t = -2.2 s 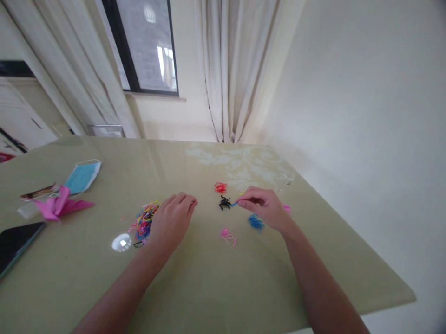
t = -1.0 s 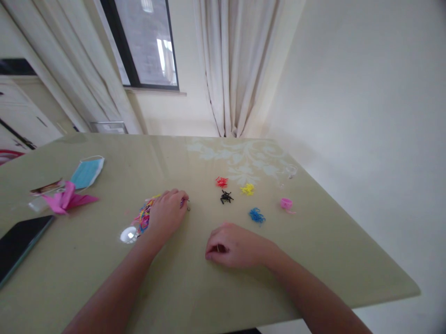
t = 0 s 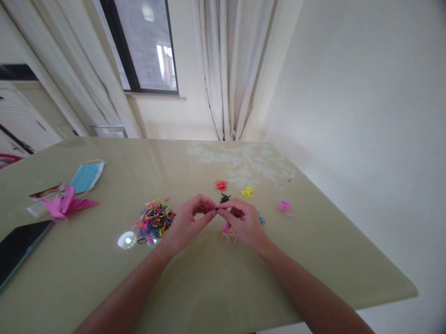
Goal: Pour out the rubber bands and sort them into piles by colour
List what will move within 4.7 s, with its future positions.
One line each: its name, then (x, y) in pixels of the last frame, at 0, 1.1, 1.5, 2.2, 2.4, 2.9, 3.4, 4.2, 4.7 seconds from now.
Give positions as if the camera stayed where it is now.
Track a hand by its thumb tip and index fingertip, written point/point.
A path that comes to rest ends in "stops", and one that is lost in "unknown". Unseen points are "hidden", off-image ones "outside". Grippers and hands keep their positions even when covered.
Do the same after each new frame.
black rubber band: (217, 210) (220, 208) (221, 211) (235, 204) (231, 195) (229, 201) hidden hidden hidden
left hand: (218, 211)/(215, 208) (218, 212)/(219, 210) (217, 214)/(220, 210) (203, 205)/(207, 202) (198, 210)/(203, 207) (195, 208)/(199, 212) (211, 207)/(212, 210) (220, 216)/(219, 212) (216, 209)/(217, 211)
right hand: (216, 212)/(215, 210) (222, 210)/(221, 209) (226, 212)/(223, 212) (236, 201)/(234, 204) (234, 195)/(232, 200) (229, 200)/(227, 201) (219, 210)/(216, 204) (222, 211)/(221, 212) (223, 213)/(220, 211)

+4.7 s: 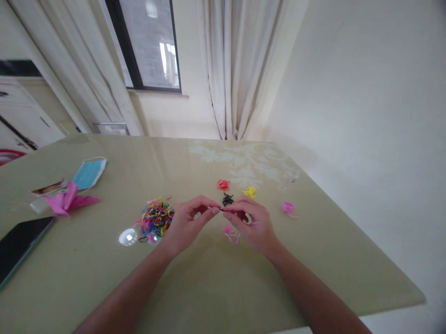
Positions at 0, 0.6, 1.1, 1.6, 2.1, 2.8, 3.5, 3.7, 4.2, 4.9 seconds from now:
black rubber band: (222, 209) (224, 212) (224, 213) (233, 202) hidden hidden hidden hidden hidden hidden
pink rubber band: (204, 219) (204, 219) (204, 219) (204, 219) (202, 217) (199, 214) (204, 214) (206, 213) (226, 216) (233, 214)
left hand: (219, 209)/(220, 211) (219, 211)/(219, 217) (219, 211)/(218, 218) (207, 218)/(207, 214) (201, 212)/(203, 216) (200, 213)/(198, 215) (201, 214)/(202, 218) (202, 213)/(202, 217) (196, 210)/(197, 215) (191, 208)/(193, 208)
right hand: (226, 213)/(223, 211) (230, 210)/(230, 217) (230, 210)/(229, 218) (235, 199)/(233, 203) (229, 198)/(227, 199) (207, 218)/(204, 211) (207, 217)/(206, 216) (210, 215)/(209, 215) (228, 218)/(229, 219) (232, 222)/(237, 217)

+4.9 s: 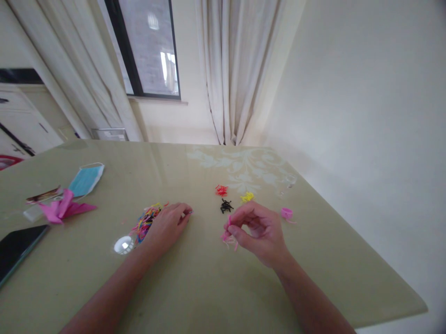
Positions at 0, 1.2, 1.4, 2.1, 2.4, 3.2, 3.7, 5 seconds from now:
pink rubber band: (230, 221) (225, 237) (224, 236) hidden hidden hidden hidden hidden
pink rubber band: hidden hidden hidden (220, 229) (227, 235) hidden hidden hidden
blue rubber band: hidden hidden hidden hidden hidden (185, 218) (188, 218) (238, 213)
left hand: (188, 214)/(191, 214) (186, 209)/(188, 211) (187, 206)/(188, 207) (218, 224)/(217, 226) (225, 231)/(223, 232) (217, 227)/(222, 230) (185, 216)/(183, 219) (203, 217)/(207, 216)
right hand: (229, 229)/(233, 224) (224, 237)/(228, 239) (226, 234)/(228, 237) (224, 222)/(225, 225) (225, 214)/(228, 220) (229, 209)/(231, 215) (228, 210)/(231, 217) (238, 206)/(234, 211)

